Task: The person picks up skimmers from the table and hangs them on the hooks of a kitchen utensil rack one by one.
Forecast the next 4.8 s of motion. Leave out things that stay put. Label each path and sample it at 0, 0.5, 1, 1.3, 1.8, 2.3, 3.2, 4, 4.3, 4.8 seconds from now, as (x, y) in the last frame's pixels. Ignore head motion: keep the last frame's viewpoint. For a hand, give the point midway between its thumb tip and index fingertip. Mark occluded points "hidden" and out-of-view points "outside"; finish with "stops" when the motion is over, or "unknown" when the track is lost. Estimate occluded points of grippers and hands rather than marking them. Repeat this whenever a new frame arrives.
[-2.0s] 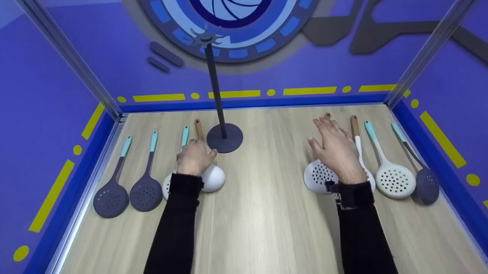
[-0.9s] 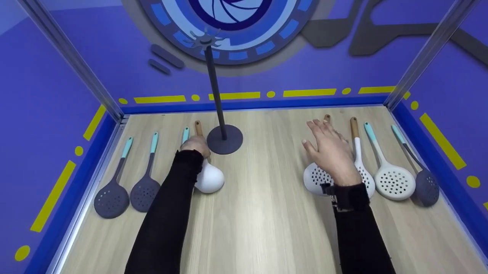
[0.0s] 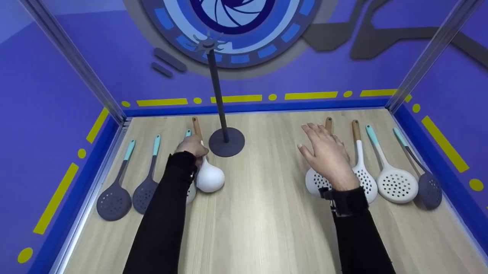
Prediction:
white ladle with wooden handle: (204, 155) (202, 148) (201, 139) (199, 132) (195, 125) (191, 118) (188, 107) (190, 95) stops
left hand: (207, 153) (205, 144) (203, 135) (201, 127) (197, 121) (194, 116) (192, 107) (193, 95) stops

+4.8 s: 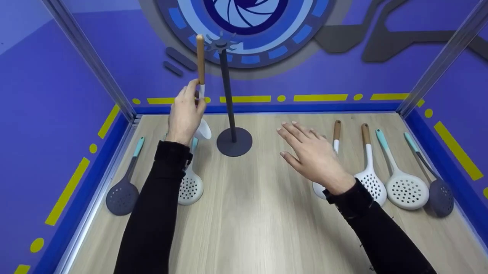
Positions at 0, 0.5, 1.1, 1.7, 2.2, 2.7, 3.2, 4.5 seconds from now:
left hand: (206, 92) (208, 93) (210, 95) (211, 97) (211, 97) (212, 97) (213, 96) (224, 89)

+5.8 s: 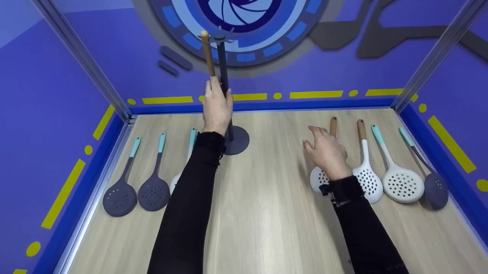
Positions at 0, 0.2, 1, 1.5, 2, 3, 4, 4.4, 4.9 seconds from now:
white skimmer with wooden handle: (331, 156) (331, 156) (331, 156) (330, 156) (330, 155) (328, 148) (318, 133) (312, 125) (307, 118)
right hand: (309, 136) (312, 137) (324, 143) (330, 146) (328, 160) (328, 148) (319, 131) (314, 126) (308, 120)

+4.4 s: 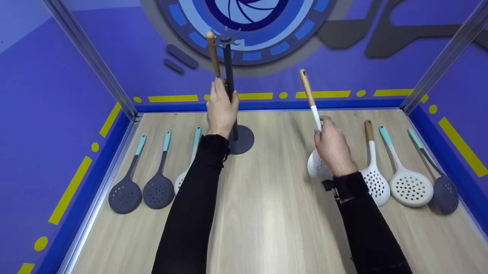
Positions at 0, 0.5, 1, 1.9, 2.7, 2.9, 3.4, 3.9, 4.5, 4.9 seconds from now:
white skimmer with wooden handle: (319, 126) (313, 119) (308, 109) (298, 99) (291, 90) (290, 89) (286, 89) (281, 89) (275, 89) (272, 89)
right hand: (320, 127) (314, 120) (311, 112) (301, 101) (294, 92) (292, 92) (288, 91) (283, 92) (279, 93) (276, 94)

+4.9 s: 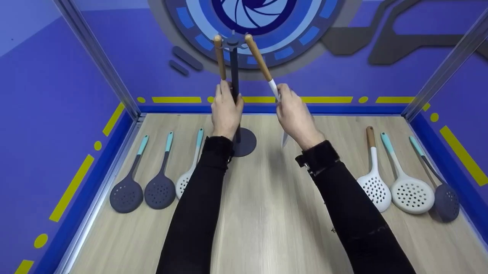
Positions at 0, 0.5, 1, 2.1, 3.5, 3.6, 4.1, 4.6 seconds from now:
white skimmer with wooden handle: (276, 94) (271, 93) (267, 93) (262, 91) (255, 91) stops
right hand: (280, 98) (274, 99) (270, 100) (265, 99) (258, 103) (258, 103) (260, 104) (270, 106)

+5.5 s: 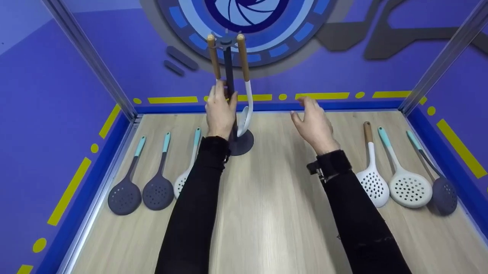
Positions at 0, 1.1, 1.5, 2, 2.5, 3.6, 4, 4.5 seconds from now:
right hand: (297, 109) (335, 125) (346, 129) (357, 133) (365, 138) (374, 155) stops

